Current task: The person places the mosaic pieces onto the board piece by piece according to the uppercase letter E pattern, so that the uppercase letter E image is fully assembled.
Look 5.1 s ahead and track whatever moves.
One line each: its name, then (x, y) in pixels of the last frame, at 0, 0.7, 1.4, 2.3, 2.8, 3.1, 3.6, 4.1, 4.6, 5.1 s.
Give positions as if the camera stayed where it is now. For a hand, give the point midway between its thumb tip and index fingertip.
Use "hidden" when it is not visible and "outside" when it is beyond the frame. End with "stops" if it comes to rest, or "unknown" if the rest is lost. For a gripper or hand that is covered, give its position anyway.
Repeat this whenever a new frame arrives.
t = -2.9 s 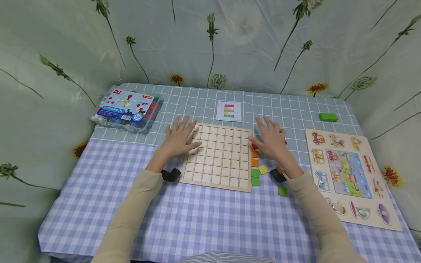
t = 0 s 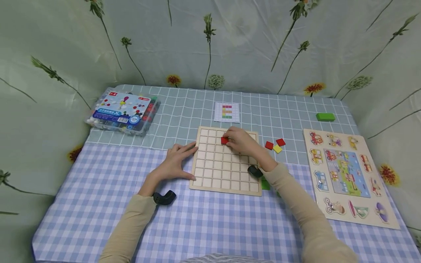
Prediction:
red square tile: (269, 145) (269, 145) hidden (269, 144) (268, 143) (262, 140) (243, 139) (231, 140) (229, 141) (227, 141)
right hand: (222, 141) (218, 141) (251, 141) (267, 144) (266, 143) (260, 142) (241, 140) (228, 141) (226, 141) (225, 142)

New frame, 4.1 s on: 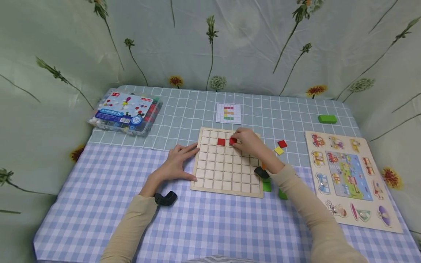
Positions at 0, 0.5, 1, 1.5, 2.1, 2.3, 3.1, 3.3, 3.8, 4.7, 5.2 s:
red square tile: (282, 144) (282, 144) (282, 144) (282, 144) (282, 144) (282, 144) (282, 143) (282, 143) (275, 140) (245, 142) (241, 143)
right hand: (230, 142) (227, 142) (226, 143) (230, 142) (262, 142) (271, 142) (283, 144) (282, 145) (275, 143) (243, 143) (238, 143)

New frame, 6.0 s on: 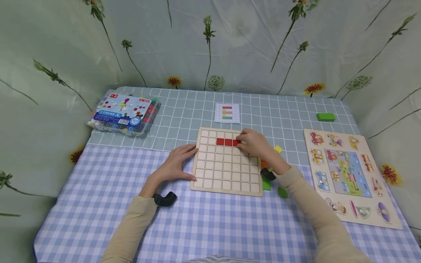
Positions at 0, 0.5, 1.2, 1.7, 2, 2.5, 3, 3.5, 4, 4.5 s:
yellow square tile: (278, 149) (277, 149) (277, 149) (277, 149) (271, 147) (252, 145) (231, 147) (223, 148) (221, 149) (219, 148)
right hand: (235, 143) (263, 143) (277, 146) (276, 150) (270, 148) (250, 147) (229, 149) (221, 150) (218, 150) (216, 150)

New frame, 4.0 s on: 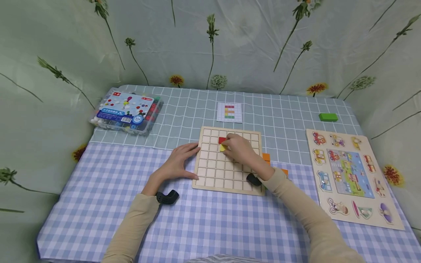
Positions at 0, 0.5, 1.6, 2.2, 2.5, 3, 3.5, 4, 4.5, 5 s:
orange square tile: (266, 157) (266, 157) (266, 156) (267, 157) (266, 156) (268, 156) (258, 154) (238, 154) (227, 155) (223, 156)
right hand: (220, 149) (218, 149) (264, 154) (267, 156) (265, 157) (267, 157) (257, 155) (237, 155) (225, 156) (221, 157)

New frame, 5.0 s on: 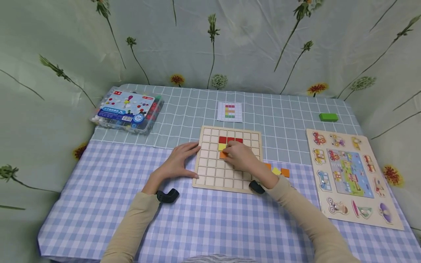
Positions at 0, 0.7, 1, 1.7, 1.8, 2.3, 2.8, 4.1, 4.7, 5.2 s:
orange square tile: (268, 166) hidden hidden (267, 167) (267, 167) (267, 166) (267, 163) (232, 155) stops
right hand: (221, 156) (231, 155) (245, 156) (265, 162) (265, 164) (264, 167) (265, 165) (229, 156) (227, 157) (233, 156)

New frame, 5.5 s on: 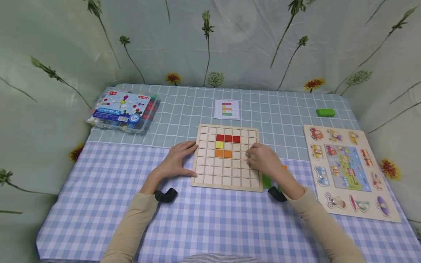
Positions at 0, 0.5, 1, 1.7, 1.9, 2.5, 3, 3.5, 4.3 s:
orange square tile: (285, 167) (284, 168) (283, 168) (283, 167) (278, 164) (252, 156) (241, 154) (237, 154) (237, 155)
right hand: (246, 157) (272, 163) (281, 169) (280, 168) (276, 164) (250, 157) (238, 155) (235, 155) (257, 156)

